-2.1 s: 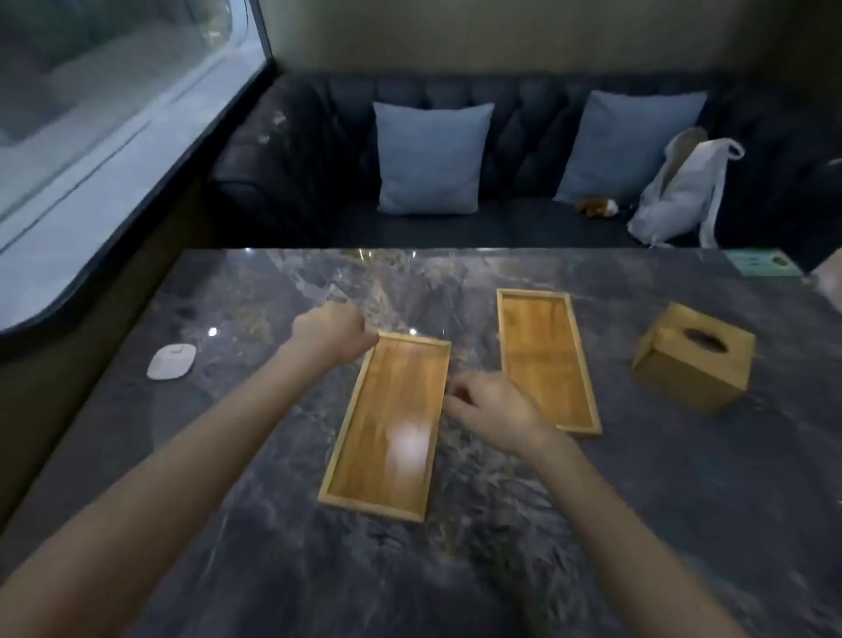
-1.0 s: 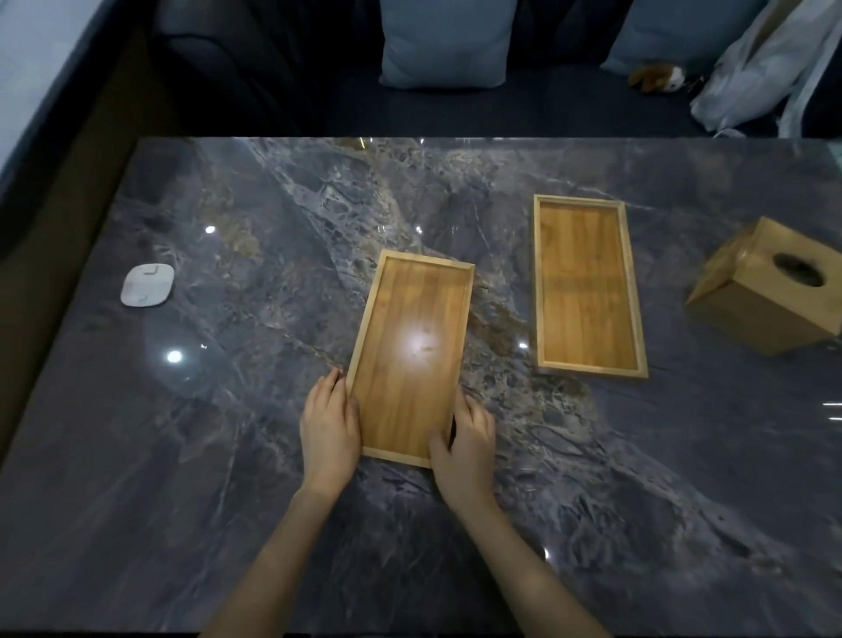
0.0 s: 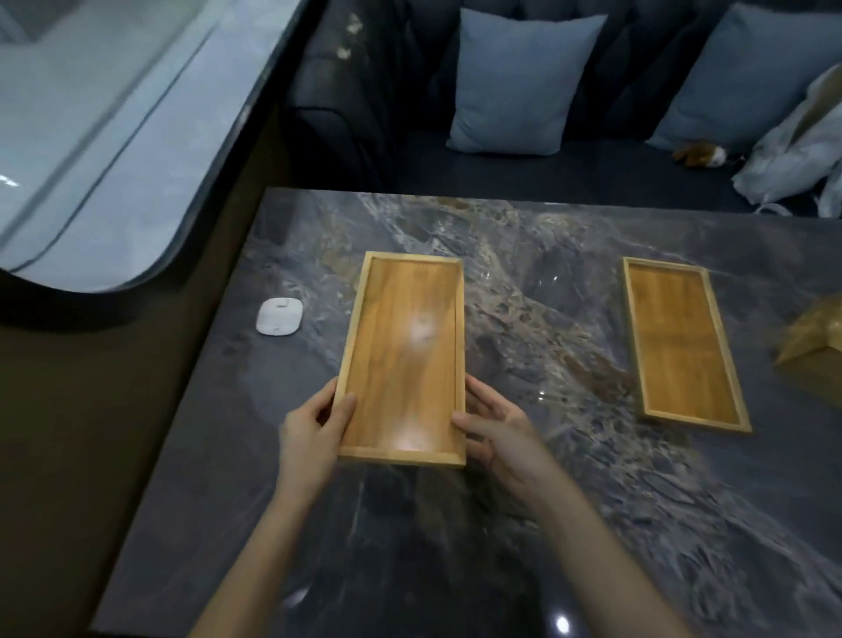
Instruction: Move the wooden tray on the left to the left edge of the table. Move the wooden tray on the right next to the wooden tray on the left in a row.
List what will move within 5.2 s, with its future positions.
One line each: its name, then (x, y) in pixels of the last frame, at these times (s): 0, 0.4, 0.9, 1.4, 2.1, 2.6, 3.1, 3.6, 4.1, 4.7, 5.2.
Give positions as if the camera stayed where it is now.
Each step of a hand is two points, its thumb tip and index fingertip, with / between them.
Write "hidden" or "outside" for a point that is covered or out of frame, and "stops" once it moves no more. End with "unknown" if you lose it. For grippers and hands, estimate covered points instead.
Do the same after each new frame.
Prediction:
rectangular wooden tray: (408, 355) (280, 350) (256, 366) (255, 371) (256, 368) (252, 359) stops
rectangular wooden tray: (680, 342) (680, 342) (680, 342) (680, 342) (680, 342) (680, 342) (680, 342) (680, 342) (655, 341) (655, 336) (552, 316)
left hand: (349, 391)/(346, 369) (221, 390)/(216, 371) (192, 403)/(190, 393) (179, 409)/(191, 408) (181, 413)/(185, 408) (214, 394)/(208, 386) (422, 336)/(401, 351) (651, 358)/(621, 337) (658, 405)/(640, 384) (652, 381)/(635, 367) (525, 389)/(516, 363)
right hand: (450, 422)/(454, 379) (316, 402)/(338, 366) (287, 412)/(299, 377) (275, 415)/(272, 385) (269, 417)/(270, 389) (291, 420)/(298, 421) (528, 400)/(535, 408) (744, 433)/(749, 421) (740, 424)/(724, 420) (753, 383)/(731, 378) (633, 370)/(631, 362)

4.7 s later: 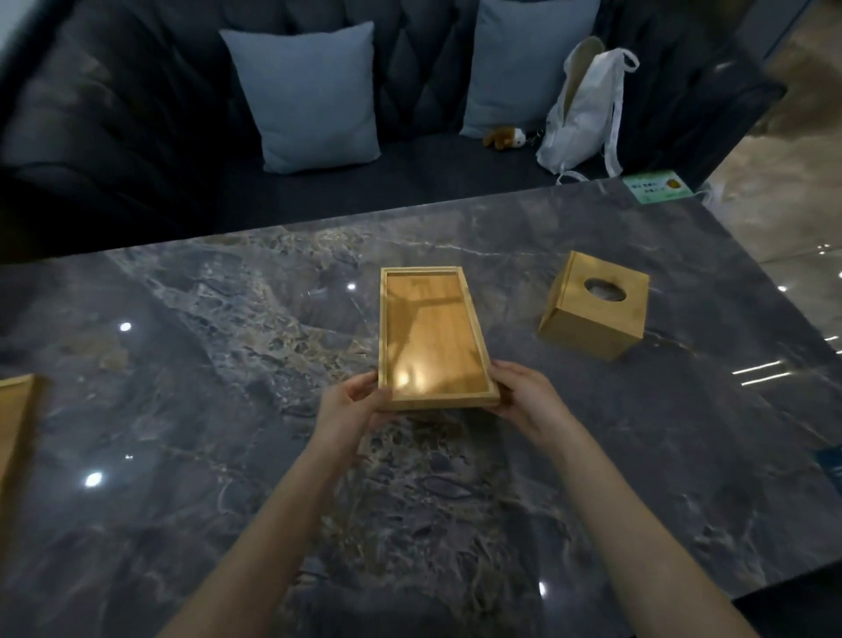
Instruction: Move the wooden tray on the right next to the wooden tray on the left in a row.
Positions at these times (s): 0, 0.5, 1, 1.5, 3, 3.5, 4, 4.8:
rectangular wooden tray: (432, 333) (305, 345) (157, 412) (122, 458) (99, 465) (97, 463) (96, 466) (82, 472)
left hand: (390, 391)/(387, 378) (228, 449)/(233, 418) (45, 566)/(29, 521) outside/(13, 570) outside/(0, 595) outside outside outside
right hand: (484, 366)/(474, 364) (350, 392)/(339, 386) (195, 471)/(201, 436) (145, 514)/(152, 486) (119, 528)/(123, 521) (117, 534)/(109, 516) (109, 538)/(111, 504) (100, 546)/(100, 528)

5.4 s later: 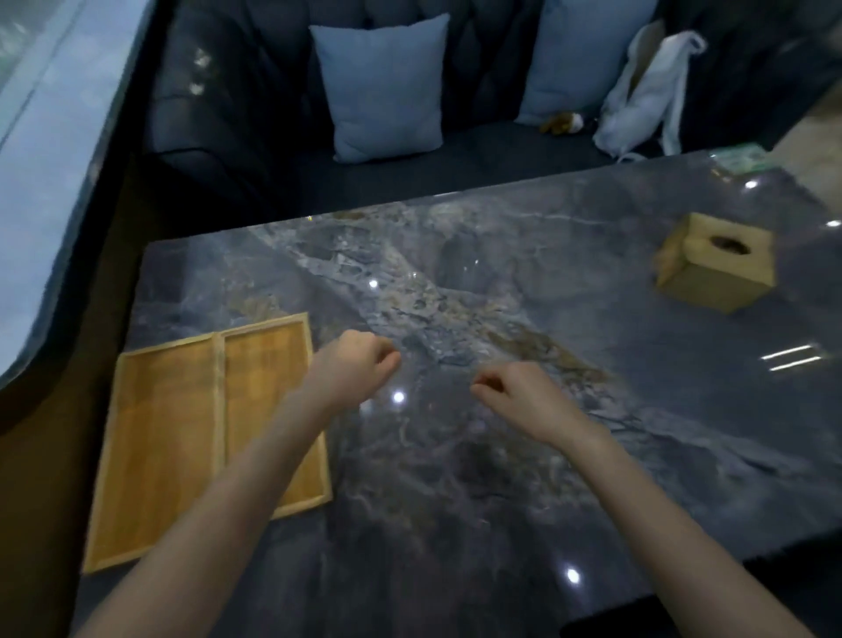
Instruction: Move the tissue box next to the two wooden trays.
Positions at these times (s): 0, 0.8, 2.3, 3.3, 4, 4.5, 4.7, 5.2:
wooden tissue box: (716, 262) (808, 222) (770, 184) (112, 569) outside outside outside outside
left hand: (399, 350)/(393, 358) (719, 250)/(689, 235) (643, 207)/(642, 217) (130, 525)/(158, 502) outside outside outside outside
right hand: (473, 384)/(473, 393) (786, 279)/(784, 273) (729, 227)/(707, 249) (254, 501)/(240, 508) outside outside outside/(164, 615) (130, 598)/(118, 587)

